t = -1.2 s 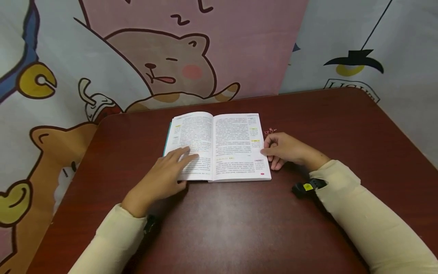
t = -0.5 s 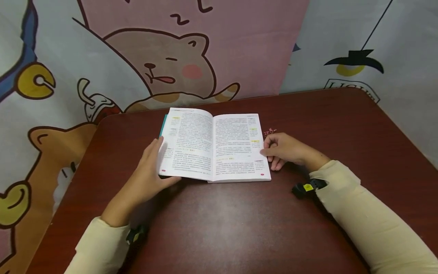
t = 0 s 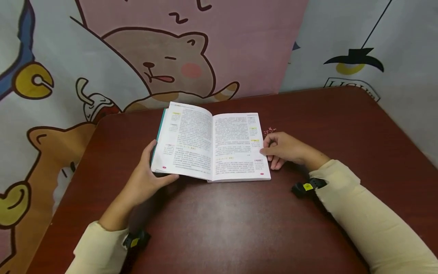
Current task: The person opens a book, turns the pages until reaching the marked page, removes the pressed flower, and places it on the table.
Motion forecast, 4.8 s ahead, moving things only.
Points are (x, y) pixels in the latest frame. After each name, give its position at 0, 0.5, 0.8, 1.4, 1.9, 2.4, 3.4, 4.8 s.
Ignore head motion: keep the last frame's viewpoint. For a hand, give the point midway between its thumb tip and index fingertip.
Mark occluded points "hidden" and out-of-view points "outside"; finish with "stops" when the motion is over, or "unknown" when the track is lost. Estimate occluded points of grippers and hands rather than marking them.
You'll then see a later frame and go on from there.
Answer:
paperback book with teal and white cover: (212, 147) (212, 147) (212, 147) (213, 147) (217, 147) (226, 147) (233, 146) (237, 147)
left hand: (170, 157) (174, 153) (189, 153) (192, 155) (197, 150) (206, 151) (223, 156) (233, 168)

